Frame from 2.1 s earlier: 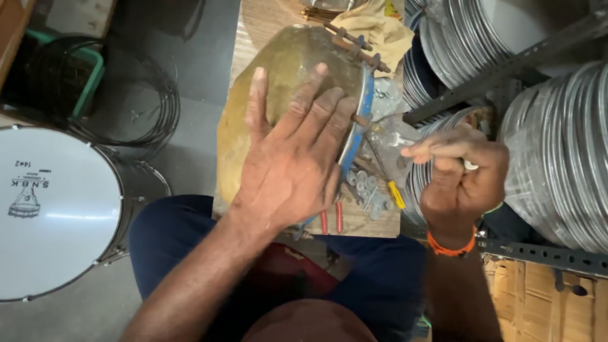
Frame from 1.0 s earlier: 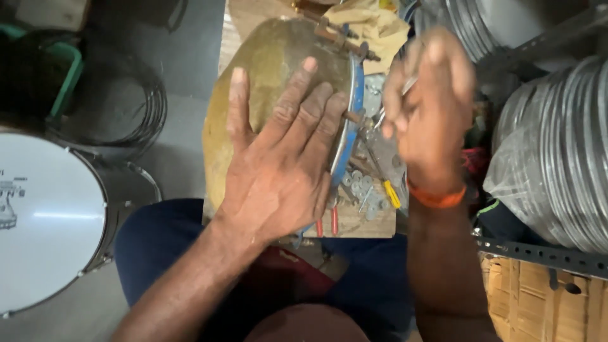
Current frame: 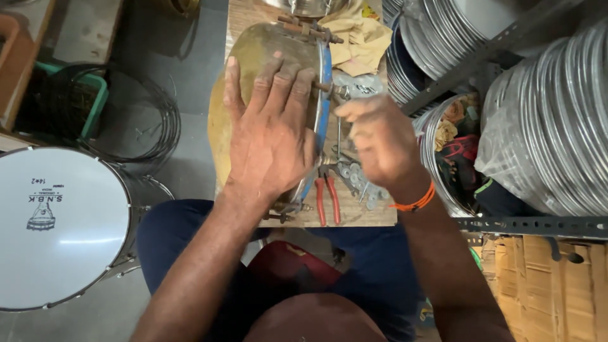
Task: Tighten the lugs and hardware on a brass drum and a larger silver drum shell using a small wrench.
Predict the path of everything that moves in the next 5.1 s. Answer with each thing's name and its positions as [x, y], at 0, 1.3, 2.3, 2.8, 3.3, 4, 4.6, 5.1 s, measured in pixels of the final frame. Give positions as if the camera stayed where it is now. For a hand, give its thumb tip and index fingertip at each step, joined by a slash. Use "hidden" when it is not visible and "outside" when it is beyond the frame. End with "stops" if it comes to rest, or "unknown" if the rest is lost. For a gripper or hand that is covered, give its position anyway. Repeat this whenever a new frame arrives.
brass drum with blue rim: [269, 119] [268, 114] [252, 169] [271, 177] [274, 165] [265, 158] [261, 156] [262, 146]
small silver wrench: [359, 116] [353, 46] [319, 210] [389, 194] [421, 147] [385, 139] [353, 159] [381, 113]
left hand: [304, 124]/[304, 66] [304, 104]/[299, 50] [270, 142]/[266, 124] [318, 168]/[320, 127] [306, 166]/[323, 120] [304, 161]/[315, 112] [311, 158]/[299, 105] [325, 172]/[323, 119]
right hand: [361, 123]/[362, 126] [333, 30]/[340, 36] [283, 211]/[284, 198] [367, 201]/[363, 173] [416, 138]/[414, 119] [391, 134]/[384, 132] [339, 145]/[337, 141] [381, 50]/[356, 54]

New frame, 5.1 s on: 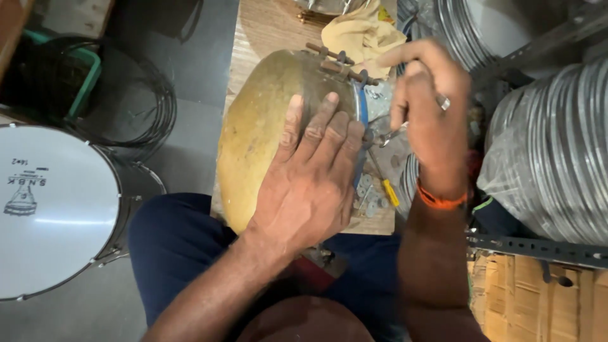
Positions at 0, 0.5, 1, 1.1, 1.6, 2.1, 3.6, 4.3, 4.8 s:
brass drum with blue rim: [290, 143] [298, 163] [295, 155] [294, 153] [295, 143] [293, 145] [288, 151] stops
small silver wrench: [410, 122] [411, 109] [436, 163] [420, 168] [380, 155] [409, 128] [373, 163] [415, 138] [416, 177]
left hand: [349, 175]/[354, 121] [346, 169]/[344, 107] [342, 163]/[342, 103] [346, 155]/[346, 101] [347, 157]/[346, 103] [344, 166]/[345, 116] [340, 158]/[336, 108] [342, 163]/[348, 123] [339, 163]/[339, 112]
right hand: [420, 60]/[392, 60] [431, 73]/[416, 76] [463, 177]/[446, 164] [431, 183]/[422, 166] [362, 181]/[368, 176] [437, 120]/[416, 116] [349, 188]/[357, 185] [443, 123]/[417, 118] [441, 193]/[424, 177]

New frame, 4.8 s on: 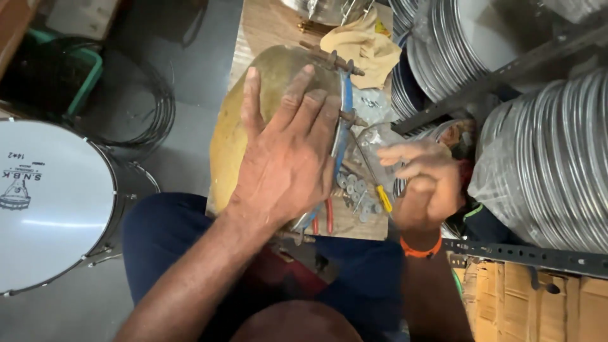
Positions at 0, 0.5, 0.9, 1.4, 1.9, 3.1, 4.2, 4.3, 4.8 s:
brass drum with blue rim: [279, 139] [282, 138] [288, 145] [285, 137] [282, 140] [285, 163] [277, 160] [275, 167] [299, 186]
small silver wrench: [404, 163] [377, 152] [451, 148] [420, 154] [390, 151] [385, 111] [306, 220] [305, 224] [357, 221]
left hand: [330, 149]/[331, 98] [333, 146]/[334, 102] [345, 167]/[355, 134] [337, 150]/[338, 105] [336, 156]/[338, 110] [331, 159]/[334, 105] [290, 143]/[285, 117] [289, 149]/[284, 120] [334, 170]/[338, 96]
right hand: [427, 178]/[412, 164] [363, 173]/[369, 177] [463, 157]/[464, 142] [430, 159]/[434, 147] [390, 161]/[385, 156] [409, 61]/[393, 73] [294, 186]/[289, 197] [296, 190]/[288, 201] [359, 178]/[346, 179]

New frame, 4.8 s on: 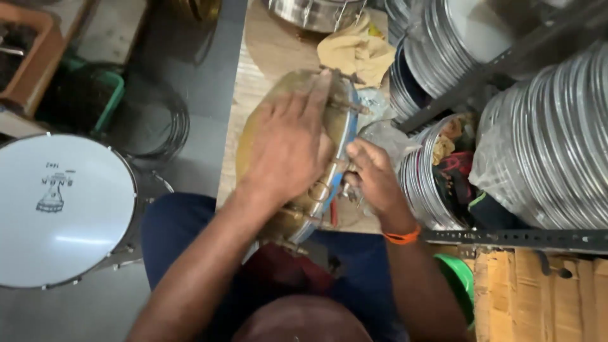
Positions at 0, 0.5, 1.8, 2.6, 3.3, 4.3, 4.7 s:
brass drum with blue rim: [295, 157] [309, 150] [299, 139] [301, 137] [297, 140] [299, 140] [294, 138]
small silver wrench: [351, 188] [428, 117] [389, 85] [401, 76] [354, 170] [398, 170] [393, 165]
left hand: [322, 136]/[318, 71] [347, 126]/[351, 84] [352, 124]/[340, 75] [349, 112]/[343, 77] [330, 121]/[329, 79] [355, 116]/[344, 82] [342, 113]/[338, 82]
right hand: [350, 149]/[339, 152] [451, 118]/[434, 116] [402, 48]/[389, 61] [417, 61]/[409, 68] [362, 172]/[358, 169] [408, 176]/[413, 169] [416, 180]/[391, 165]

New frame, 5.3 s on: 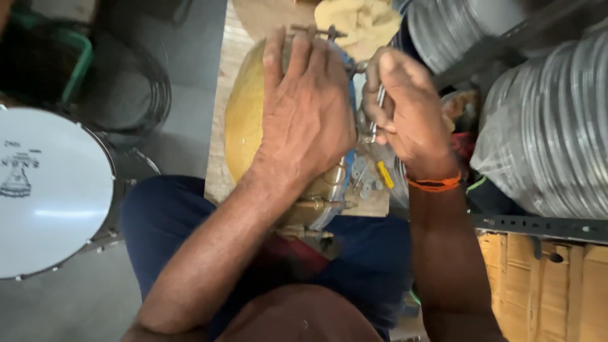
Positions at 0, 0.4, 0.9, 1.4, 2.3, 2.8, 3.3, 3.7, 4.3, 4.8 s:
brass drum with blue rim: [290, 131] [292, 146] [277, 138] [260, 159] [278, 123] [275, 119] [286, 117] [279, 139] [280, 123] [279, 122]
small silver wrench: [379, 103] [379, 173] [348, 148] [337, 112] [392, 106] [370, 109] [388, 70] [420, 61] [380, 129] [391, 122]
left hand: [341, 93]/[328, 50] [338, 102]/[321, 63] [283, 188]/[273, 142] [291, 146]/[292, 105] [314, 125]/[317, 74] [331, 126]/[322, 71] [330, 140]/[331, 78] [316, 140]/[318, 80] [324, 136]/[325, 79] [323, 138]/[321, 81]
right hand: [393, 55]/[379, 82] [391, 173]/[375, 170] [324, 145]/[327, 146] [311, 102]/[312, 115] [409, 123]/[405, 110] [357, 130]/[358, 134] [408, 6]/[394, 44] [455, 17]/[441, 27] [375, 150]/[382, 155] [403, 139]/[391, 127]

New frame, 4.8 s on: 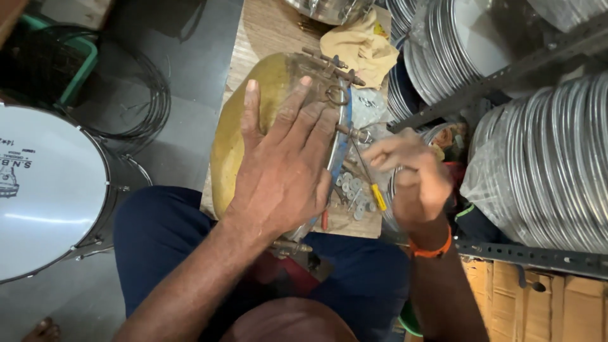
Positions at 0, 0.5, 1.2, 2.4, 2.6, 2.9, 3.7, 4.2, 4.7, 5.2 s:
brass drum with blue rim: [280, 147] [294, 141] [284, 140] [277, 160] [276, 162] [283, 154] [278, 198] [282, 187] [281, 179] [285, 173]
small silver wrench: [391, 157] [444, 132] [388, 162] [411, 105] [391, 175] [399, 178] [428, 186] [398, 128] [351, 144] [377, 90]
left hand: [323, 166]/[325, 111] [352, 193]/[366, 151] [330, 166]/[336, 119] [319, 137]/[326, 95] [326, 139]/[330, 88] [319, 168]/[329, 121] [322, 156]/[316, 115] [312, 147]/[319, 107] [318, 146]/[325, 108] [320, 155]/[326, 111]
right hand: [403, 176]/[390, 161] [499, 120]/[477, 112] [396, 168]/[387, 166] [426, 60]/[405, 77] [391, 179]/[384, 172] [306, 204]/[307, 192] [460, 187]/[435, 177] [420, 125]/[399, 123] [344, 171]/[354, 170] [388, 44]/[379, 65]

